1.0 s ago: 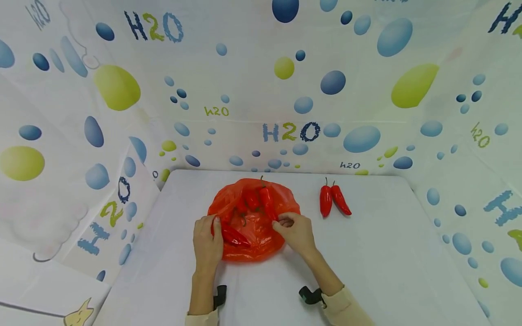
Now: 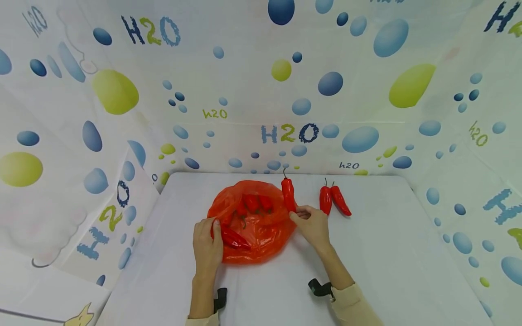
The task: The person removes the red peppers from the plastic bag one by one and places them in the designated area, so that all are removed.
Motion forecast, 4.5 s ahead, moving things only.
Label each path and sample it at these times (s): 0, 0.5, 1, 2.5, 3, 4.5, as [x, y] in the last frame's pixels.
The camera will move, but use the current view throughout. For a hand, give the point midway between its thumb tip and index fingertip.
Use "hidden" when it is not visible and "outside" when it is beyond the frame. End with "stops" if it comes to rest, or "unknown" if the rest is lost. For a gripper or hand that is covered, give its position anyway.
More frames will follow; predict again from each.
red chili pepper: [289, 196] [303, 193] [309, 195] [319, 202] stops
right hand: [286, 212] [299, 209] [305, 211] [320, 215] [317, 210] [276, 217]

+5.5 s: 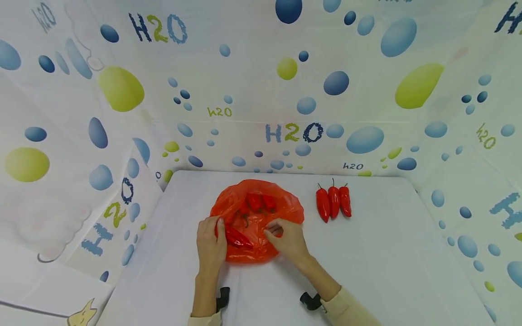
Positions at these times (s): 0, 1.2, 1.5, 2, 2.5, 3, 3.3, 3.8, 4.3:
red chili pepper: [236, 237] [236, 237] [236, 237] [236, 237] [236, 237] [236, 234] [237, 233] [240, 231] [247, 225]
right hand: [259, 231] [245, 239] [243, 243] [241, 245] [243, 246] [241, 240] [244, 237] [247, 236] [257, 231]

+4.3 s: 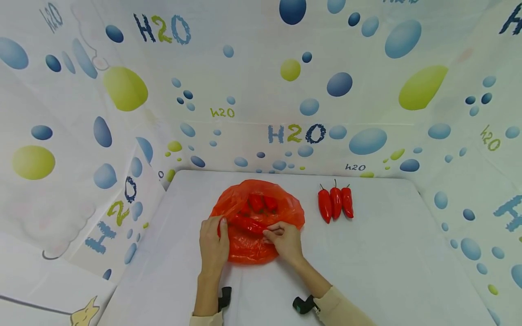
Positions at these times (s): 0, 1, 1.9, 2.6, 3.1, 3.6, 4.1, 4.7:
red chili pepper: [249, 225] [258, 217] [266, 212] [276, 210] [288, 205] [299, 200] [308, 198] [311, 203]
right hand: [258, 231] [268, 227] [278, 225] [286, 224] [296, 218] [307, 214] [314, 213] [316, 217]

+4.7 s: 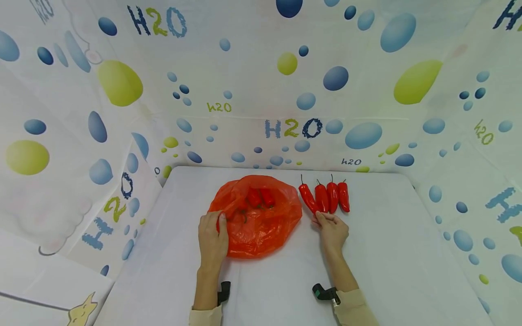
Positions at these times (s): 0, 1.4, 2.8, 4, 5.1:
right hand: [313, 211] [310, 213] [299, 202] [261, 199] [264, 200]

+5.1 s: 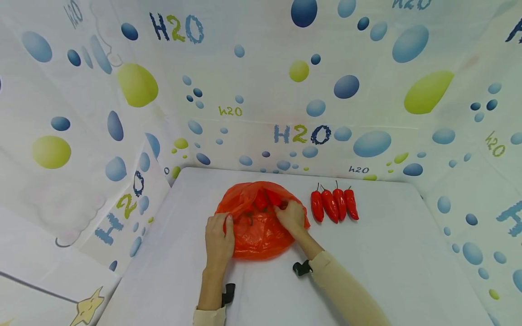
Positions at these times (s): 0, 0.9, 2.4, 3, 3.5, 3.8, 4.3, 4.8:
red chili pepper: [275, 198] [276, 198] [280, 198] [288, 196] [301, 196] [309, 198] [324, 204] [340, 210]
right hand: [271, 204] [274, 202] [278, 203] [287, 207] [301, 207] [309, 210] [323, 215] [338, 223]

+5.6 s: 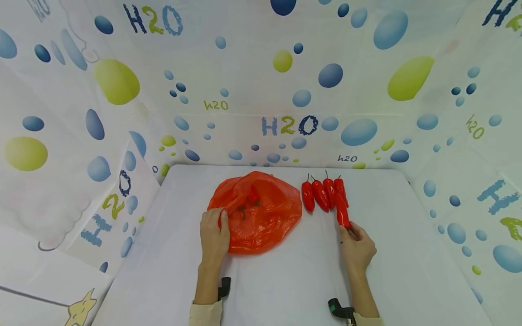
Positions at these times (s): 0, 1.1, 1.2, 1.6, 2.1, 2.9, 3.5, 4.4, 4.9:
red chili pepper: [342, 209] [344, 218] stops
right hand: [339, 224] [344, 228] [344, 228] [345, 228] [346, 228] [346, 226] [302, 211] [254, 200] [249, 197]

